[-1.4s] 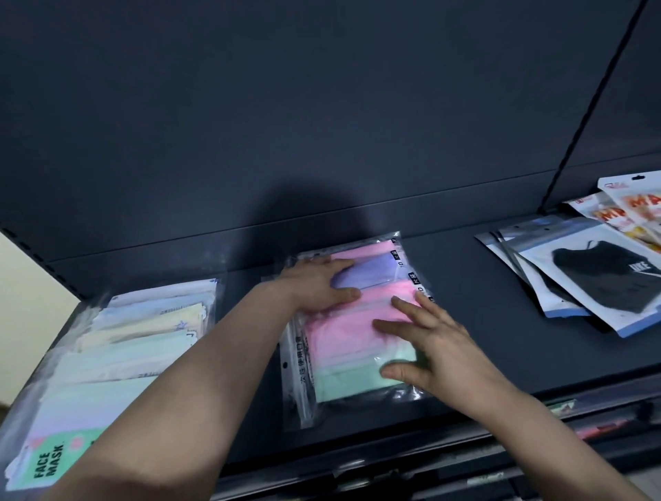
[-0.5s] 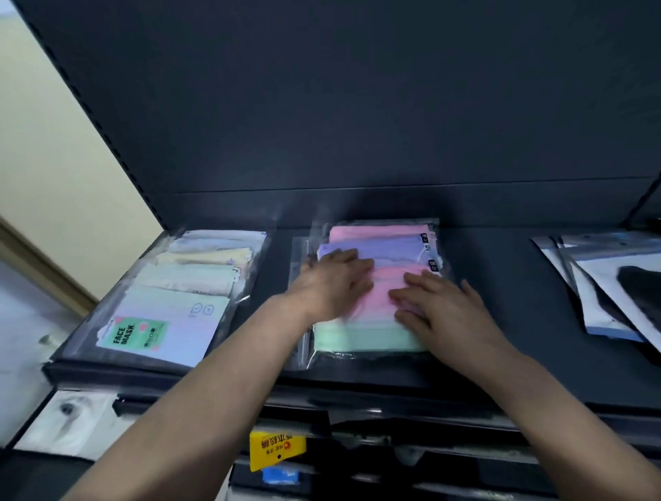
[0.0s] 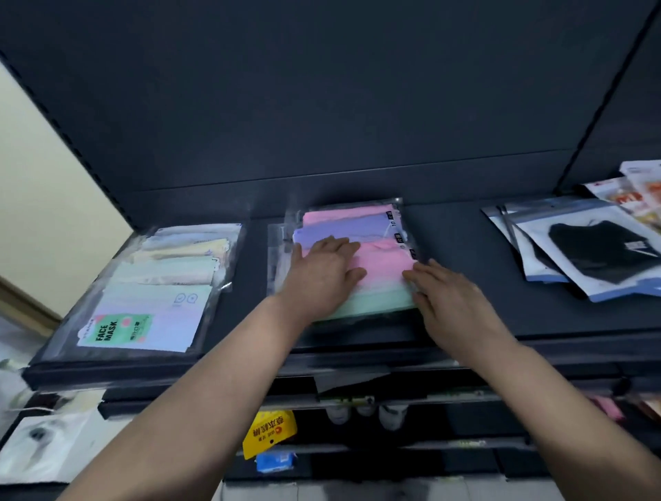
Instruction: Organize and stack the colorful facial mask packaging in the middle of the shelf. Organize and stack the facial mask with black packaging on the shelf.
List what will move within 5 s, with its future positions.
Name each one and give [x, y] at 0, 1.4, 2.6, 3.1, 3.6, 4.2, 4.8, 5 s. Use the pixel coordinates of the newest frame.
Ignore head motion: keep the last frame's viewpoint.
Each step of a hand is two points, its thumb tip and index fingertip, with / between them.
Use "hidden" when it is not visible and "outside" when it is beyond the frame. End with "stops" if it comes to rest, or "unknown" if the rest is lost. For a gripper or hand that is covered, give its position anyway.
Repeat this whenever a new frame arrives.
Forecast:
stack of colorful mask packs: [356, 263] [337, 266] stops
black mask pack: [597, 248] [613, 249] [599, 254] [613, 272] [591, 264] [555, 215] [553, 211] [543, 211]
black mask pack: [537, 258] [524, 280] [514, 291] [517, 299] [531, 307] [564, 286] [524, 269] [515, 263]
black mask pack: [502, 227] hidden [515, 278] [530, 293] [576, 295] stops
left hand: [360, 266]/[355, 240] [566, 241]/[538, 220] [537, 218]/[512, 212] [566, 240]/[529, 232] [527, 217]/[514, 209] [546, 248]/[519, 217] [510, 222]/[506, 210] [504, 236]/[498, 223]
right hand: [416, 292]/[403, 272] [618, 261]/[607, 231] [588, 261]/[567, 236] [641, 337]/[593, 253] [600, 280]/[575, 247] [605, 320]/[565, 262] [548, 262]/[530, 248] [535, 265]/[535, 239]

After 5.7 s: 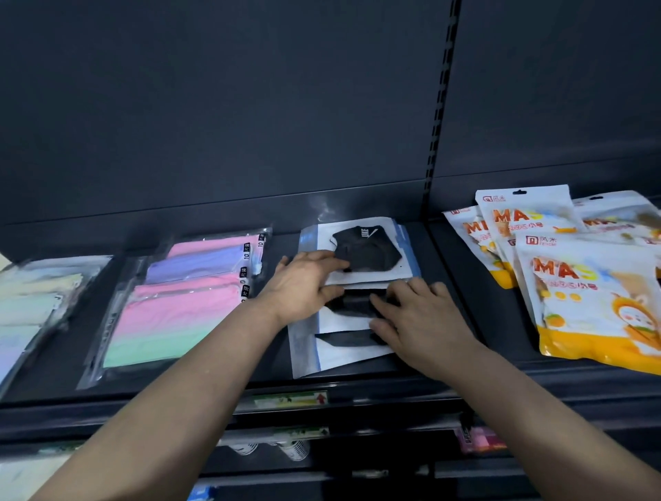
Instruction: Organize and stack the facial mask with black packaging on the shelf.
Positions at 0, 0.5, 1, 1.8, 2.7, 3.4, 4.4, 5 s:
black mask pack: [362, 250] [363, 252] [371, 249] [372, 242] [368, 248] [385, 236] [424, 257] [438, 251]
black mask pack: [356, 304] [366, 300] [370, 304] [365, 296] [362, 290] [362, 290] [351, 252] [370, 293]
black mask pack: [351, 341] [353, 340] [367, 346] [367, 346] [367, 346] [368, 339] [375, 291] [352, 237]
left hand: [343, 287]/[350, 257] [349, 282]/[357, 255] [359, 281]/[364, 254] [353, 259]/[355, 255] [347, 260]/[354, 251] [334, 313]/[345, 302] [342, 280]/[345, 264] [353, 340]/[374, 300]
right hand: [377, 319]/[382, 303] [385, 339]/[398, 350] [397, 314]/[393, 294] [388, 306]/[393, 303] [414, 282]/[390, 256] [403, 255]/[378, 229] [465, 291]/[437, 255] [479, 284]/[452, 248]

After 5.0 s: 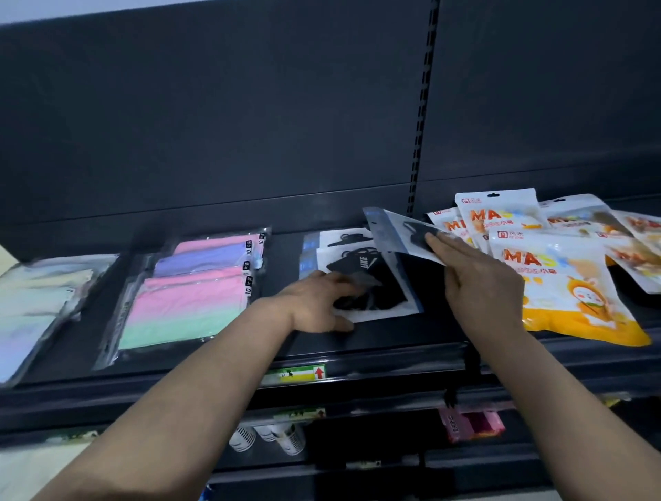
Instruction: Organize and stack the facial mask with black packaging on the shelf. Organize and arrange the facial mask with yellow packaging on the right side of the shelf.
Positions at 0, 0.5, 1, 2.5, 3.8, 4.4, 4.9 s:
black mask pack: [418, 237] [368, 283] [368, 297] [354, 303] [338, 304] stops
black mask pack: [362, 281] [349, 251] stops
yellow and white mask pouch: [566, 287] [566, 287] [566, 287] [566, 287] [649, 261] [635, 234] [477, 244]
yellow and white mask pouch: hidden hidden hidden hidden [616, 297] [621, 283] [621, 259]
left hand: [347, 322]/[365, 288] [298, 237]/[304, 249] [347, 314]/[316, 269] [337, 330]/[348, 278] [601, 249]/[568, 235] [597, 242]/[576, 243] [501, 263]/[486, 219]
right hand: [454, 267]/[431, 236] [378, 306]/[356, 289] [380, 298]/[398, 266] [367, 315]/[379, 285] [634, 265]/[621, 236] [623, 279]/[607, 236] [537, 260]/[540, 228]

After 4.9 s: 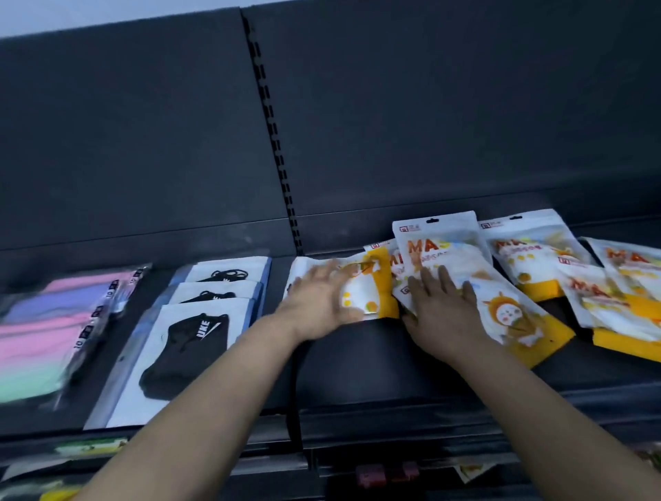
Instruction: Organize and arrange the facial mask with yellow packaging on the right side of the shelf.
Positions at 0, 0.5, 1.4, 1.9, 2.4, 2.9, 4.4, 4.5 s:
yellow and white mask pouch: [346, 287] [347, 274] [351, 256] stops
yellow and white mask pouch: [491, 308] [536, 303] [345, 319] [352, 307] [368, 310] [360, 290] stops
yellow and white mask pouch: [384, 253] [384, 253] [384, 253] [384, 253] [413, 268] [405, 283] [347, 340] [346, 341]
yellow and white mask pouch: [439, 238] [439, 238] [439, 238] [439, 238] [477, 259] [462, 270] [448, 259] [456, 261]
left hand: [358, 312]/[352, 261] [376, 302]/[368, 265] [329, 307]/[298, 266] [344, 302]/[328, 273] [372, 279]/[353, 254] [458, 239]/[422, 231] [371, 378]/[367, 311] [371, 380]/[364, 311]
right hand: [400, 308]/[412, 269] [477, 314]/[467, 252] [346, 357]/[346, 311] [361, 330]/[355, 288] [432, 285]/[437, 260] [523, 316]/[486, 291] [421, 306]/[417, 284] [431, 304]/[435, 288]

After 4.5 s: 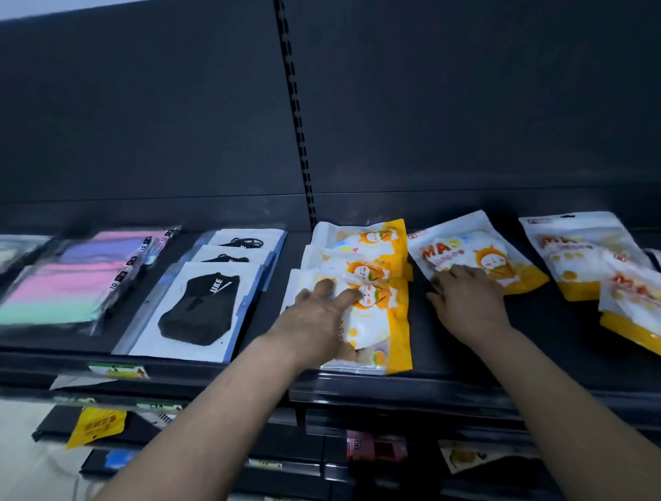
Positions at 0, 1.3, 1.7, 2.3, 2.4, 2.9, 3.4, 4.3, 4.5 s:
yellow and white mask pouch: [362, 238] [362, 238] [362, 238] [362, 238] [362, 238] [371, 236] [387, 238] [381, 236] [377, 234]
yellow and white mask pouch: [357, 264] [357, 264] [357, 264] [379, 260] [382, 260] [331, 243] stops
yellow and white mask pouch: [351, 320] hidden hidden hidden hidden hidden hidden [365, 257] [365, 257]
yellow and white mask pouch: [473, 256] [348, 324] [346, 312] [354, 316] [354, 317] [349, 311] [339, 300] [341, 310] [342, 308]
left hand: [358, 349]/[362, 287] [346, 324]/[325, 249] [339, 327]/[331, 271] [355, 241]/[334, 244] [355, 244]/[337, 248] [338, 223]/[331, 217] [372, 222]/[376, 224] [338, 237]/[348, 233] [317, 227]/[322, 219]
right hand: [431, 290]/[439, 276] [365, 350]/[363, 309] [367, 319]/[376, 296] [364, 318]/[400, 267] [364, 317]/[399, 265] [360, 314]/[395, 263] [337, 338]/[350, 271] [336, 345]/[351, 271] [340, 341]/[352, 269]

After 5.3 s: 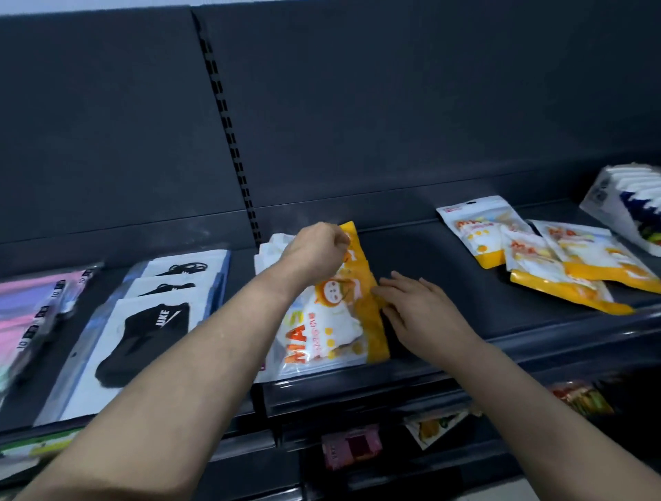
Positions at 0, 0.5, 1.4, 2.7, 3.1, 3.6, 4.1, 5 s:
yellow and white mask pouch: [483, 229] [502, 226] [501, 245] [461, 219] stops
yellow and white mask pouch: [553, 274] [564, 266] [638, 276] [539, 254] [472, 262] [458, 264] [490, 283] [489, 233]
yellow and white mask pouch: [597, 254] [597, 254] [597, 254] [597, 254] [597, 254] [597, 254] [600, 235] [488, 284]
left hand: [339, 241]/[349, 242] [473, 237]/[487, 219] [507, 249]/[487, 240] [489, 248]/[493, 236] [430, 284]/[396, 262] [471, 294]/[448, 251] [513, 261]/[500, 217] [447, 224]/[429, 228]
right hand: [384, 303]/[367, 282] [514, 273]/[505, 248] [548, 258]/[529, 236] [565, 268]/[553, 250] [486, 293]/[475, 247] [488, 271]/[480, 229] [571, 265]/[566, 249] [517, 301]/[489, 276]

